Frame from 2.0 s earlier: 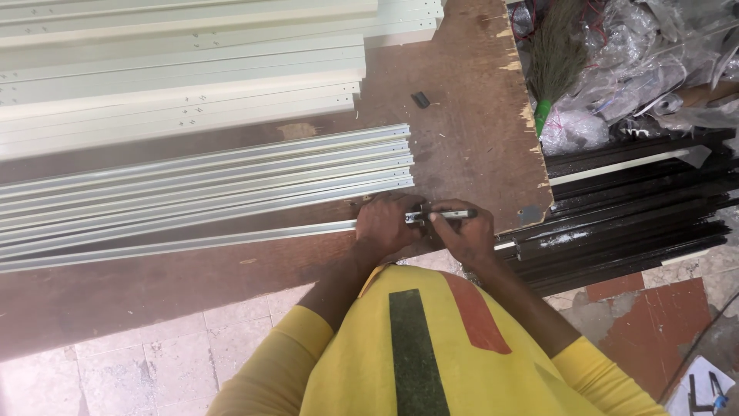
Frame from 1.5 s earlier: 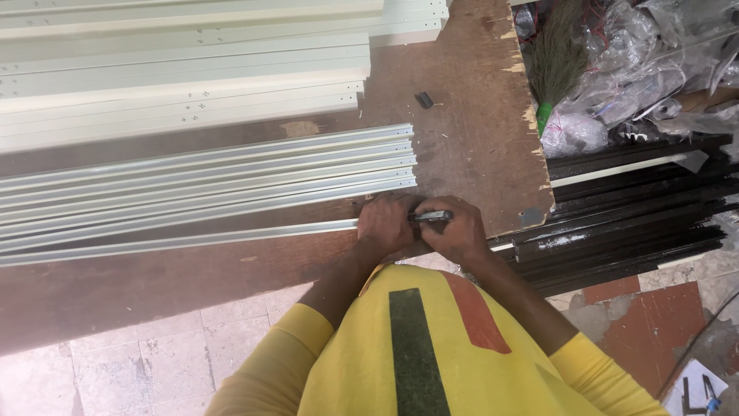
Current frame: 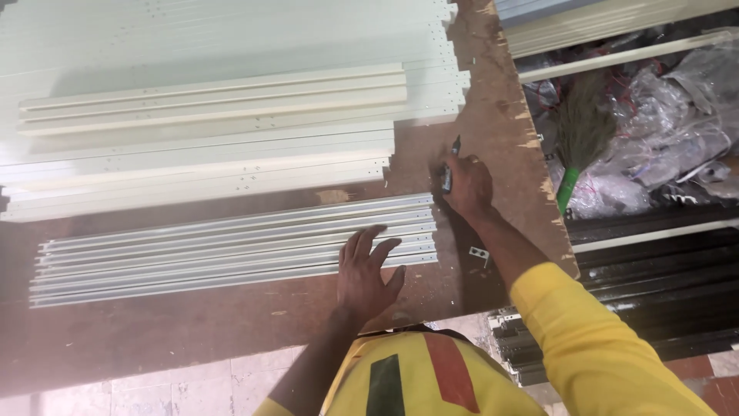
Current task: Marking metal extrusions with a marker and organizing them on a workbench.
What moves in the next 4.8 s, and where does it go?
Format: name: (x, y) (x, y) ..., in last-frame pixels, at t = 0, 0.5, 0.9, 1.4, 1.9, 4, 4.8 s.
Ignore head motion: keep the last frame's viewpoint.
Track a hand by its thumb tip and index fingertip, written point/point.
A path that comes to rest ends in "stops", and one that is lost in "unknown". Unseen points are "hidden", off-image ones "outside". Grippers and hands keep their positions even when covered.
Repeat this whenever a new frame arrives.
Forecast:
black marker pen: (450, 165) (457, 232) (466, 254) (435, 270) (446, 184) hidden (405, 129)
black marker cap: (432, 197) (423, 230) (422, 231) hidden hidden hidden (408, 108)
bundle of three white channels: (236, 268) (236, 268) (236, 268) (236, 268) (236, 268) outside (53, 162)
left hand: (401, 269)/(395, 239) (411, 226)/(421, 223) (412, 226)/(423, 222) (456, 293)/(434, 231) (397, 255)/(369, 222) (67, 241)/(36, 248) (80, 237)/(58, 189)
right hand: (446, 179)/(446, 165) (437, 235)/(445, 218) (448, 250)/(451, 239) (429, 278)/(431, 254) (450, 198)/(451, 173) unknown

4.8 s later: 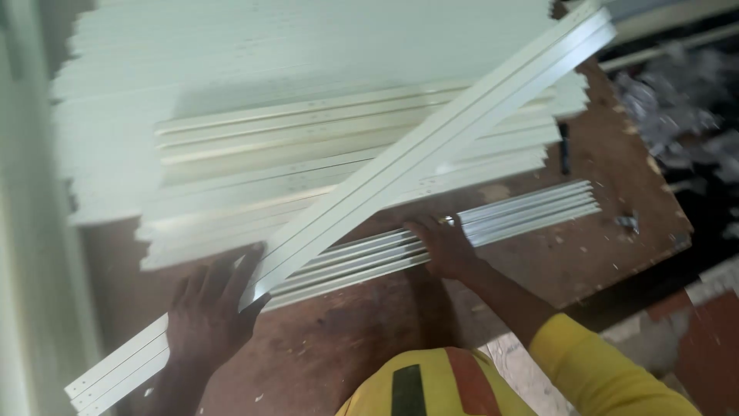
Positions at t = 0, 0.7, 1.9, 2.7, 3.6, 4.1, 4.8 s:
bundle of three white channels: (341, 214) (350, 242) (359, 251) stops
bundle of four white channels: (416, 245) (409, 284) (120, 220) outside outside hidden hidden
cream metal extrusion: hidden hidden hidden hidden hidden (380, 270) (412, 319)
cream metal extrusion: hidden hidden hidden hidden hidden (377, 260) (410, 311)
cream metal extrusion: hidden hidden hidden hidden hidden (374, 252) (407, 303)
left hand: (266, 296)/(255, 247) (313, 278)/(322, 233) (363, 298)/(296, 260) outside (270, 237)/(249, 185) (307, 307)/(311, 254) (340, 252)/(339, 217)
right hand: (426, 268)/(408, 222) (419, 304)/(399, 260) (242, 303)/(202, 204) (425, 230)/(430, 215) (448, 278)/(445, 270) (460, 294)/(473, 266) (427, 326)/(426, 281)

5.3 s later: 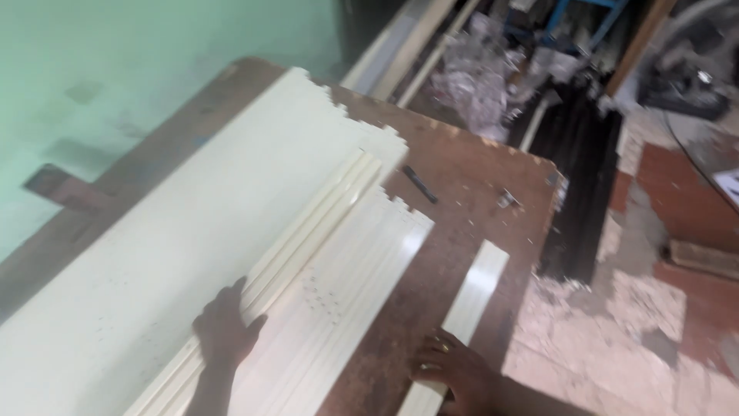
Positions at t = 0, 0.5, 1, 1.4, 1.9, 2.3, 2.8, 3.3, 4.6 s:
black marker pen: (420, 185) (420, 185) (420, 185) (420, 185) (420, 185) (420, 185) (420, 185) (420, 185) (433, 148)
small metal T-shaped template: (507, 199) (507, 199) (507, 199) (507, 199) (507, 199) (507, 199) (493, 174) (493, 174) (489, 222)
cream metal extrusion: (445, 376) (417, 413) (405, 410) (395, 399) (376, 390) (393, 389) (382, 378) (385, 361) (402, 366)
cream metal extrusion: (434, 371) (407, 409) (397, 405) (389, 392) (375, 374) (394, 367) (389, 354) (386, 333) (386, 333)
cream metal extrusion: (425, 366) (399, 403) (389, 400) (381, 387) (369, 366) (389, 358) (385, 344) (384, 321) (384, 321)
cream metal channel: (266, 300) (377, 378) (375, 376) (380, 373) (376, 338) (394, 330) (386, 325) (380, 308) (380, 308)
cream metal channel: (255, 292) (365, 370) (366, 370) (370, 366) (368, 327) (387, 317) (379, 313) (374, 295) (374, 295)
cream metal channel: (245, 284) (355, 362) (358, 364) (362, 359) (361, 318) (379, 306) (373, 302) (368, 283) (368, 283)
left hand: (264, 319)/(241, 279) outside/(331, 382) outside/(359, 376) outside/(361, 365) (433, 338)/(376, 306) (434, 338)/(381, 301) (418, 332)/(373, 292) (447, 264)/(440, 258) (494, 225)/(485, 223)
right hand: (430, 405)/(411, 373) (437, 400)/(412, 369) (428, 384)/(413, 362) (438, 279)/(436, 262) (430, 210)/(433, 209) (474, 136)/(468, 115) (499, 184)/(485, 170) (500, 183)/(490, 167) (437, 155)/(427, 143)

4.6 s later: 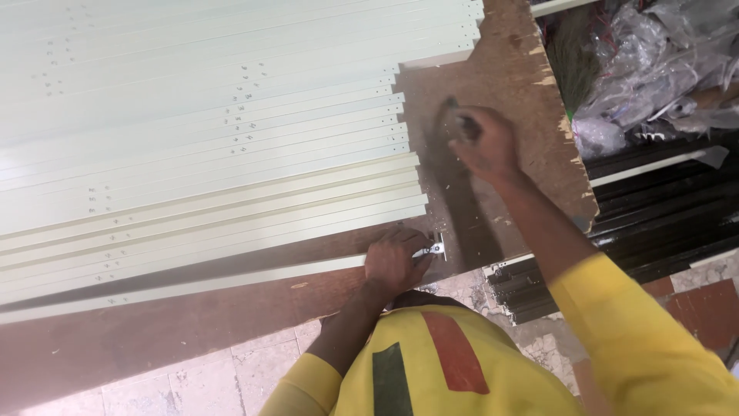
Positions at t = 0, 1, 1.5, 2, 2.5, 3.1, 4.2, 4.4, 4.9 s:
black marker pen: (464, 125) (484, 157) (475, 147) (465, 136) (485, 102) (472, 250) (475, 238) (453, 250) (472, 233)
black marker cap: hidden (478, 190) hidden hidden hidden (441, 144) stops
small metal T-shaped template: (432, 248) (428, 250) (429, 249) (428, 252) (428, 255) (429, 251) (427, 251) (427, 249) (447, 230)
left hand: (432, 255)/(427, 246) (427, 257)/(424, 250) (426, 258)/(423, 250) (426, 262)/(421, 254) (426, 264)/(423, 255) (421, 260)/(422, 247) (425, 260)/(421, 248) (423, 261)/(422, 245) (388, 224)/(384, 215)
right hand: (457, 136)/(461, 113) (489, 155)/(476, 160) (474, 159)/(466, 165) (466, 146)/(462, 155) (475, 118)/(475, 112) (446, 249)/(450, 241) (449, 238)/(453, 229) (440, 258)/(443, 239) (459, 240)/(467, 226)

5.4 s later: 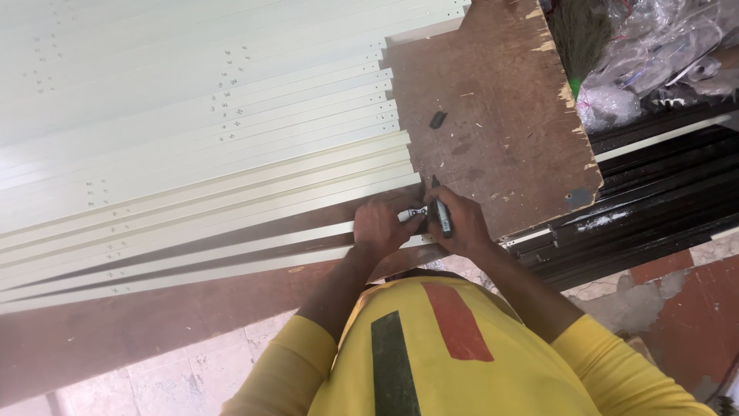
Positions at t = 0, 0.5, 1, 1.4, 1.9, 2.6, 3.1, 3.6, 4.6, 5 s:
black marker pen: (442, 211) (459, 212) (437, 212) (443, 214) (479, 198) (461, 194) (448, 203) (455, 189) (436, 192) (455, 199)
small metal T-shaped template: (418, 211) (418, 215) (413, 216) (419, 216) (452, 201) (421, 203) (418, 205) (416, 207) (417, 197) (414, 199)
cream metal extrusion: (214, 254) (212, 257) (209, 258) (208, 258) (215, 269) (209, 250) (209, 252) (202, 253) (209, 273) (209, 273)
cream metal extrusion: (208, 225) (208, 225) (208, 225) (208, 225) (205, 234) (206, 264) stops
cream metal channel: (206, 213) (206, 213) (206, 213) (206, 213) (206, 213) (206, 213) (206, 213) (206, 213) (197, 241) (193, 245)
left hand: (421, 218)/(420, 207) (416, 221)/(416, 210) (416, 223)/(413, 212) (414, 225)/(414, 210) (386, 200)/(380, 188) (420, 212)/(416, 201) (418, 214)/(417, 199) (417, 216)/(417, 201) (412, 209)/(406, 194) (413, 208)/(409, 198)
right hand: (433, 222)/(431, 200) (437, 213)/(440, 207) (429, 220)/(427, 204) (433, 215)/(438, 197) (460, 208)/(469, 193) (443, 196)/(441, 178) (435, 205)/(439, 194) (430, 199)/(438, 192) (430, 201)/(431, 183) (439, 193)/(437, 177)

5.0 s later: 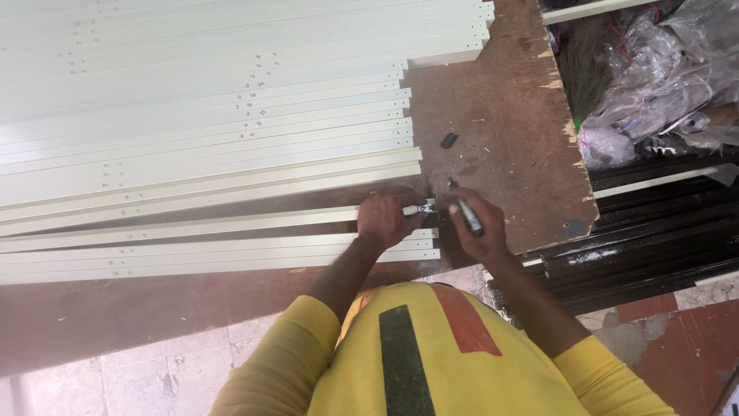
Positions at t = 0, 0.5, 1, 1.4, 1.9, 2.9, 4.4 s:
black marker pen: (466, 211) (463, 203) (443, 203) (447, 207) (449, 193) (444, 196) hidden
cream metal channel: (214, 225) (212, 228) (211, 226) (212, 228) (216, 243) stops
cream metal channel: (208, 198) (208, 198) (208, 198) (208, 198) (207, 212) (205, 214) (225, 234)
cream metal channel: (206, 181) (206, 181) (206, 181) (206, 181) (206, 181) (206, 181) (203, 216)
left hand: (424, 217)/(420, 207) (419, 217)/(421, 206) (416, 218)/(419, 208) (421, 219)/(419, 202) (401, 205)/(399, 192) (413, 208)/(412, 198) (415, 200)/(412, 183)
right hand: (452, 205)/(451, 189) (444, 204)/(446, 199) (434, 212)/(435, 199) (436, 223)/(440, 202) (435, 203)/(442, 187) (429, 204)/(430, 190) unknown

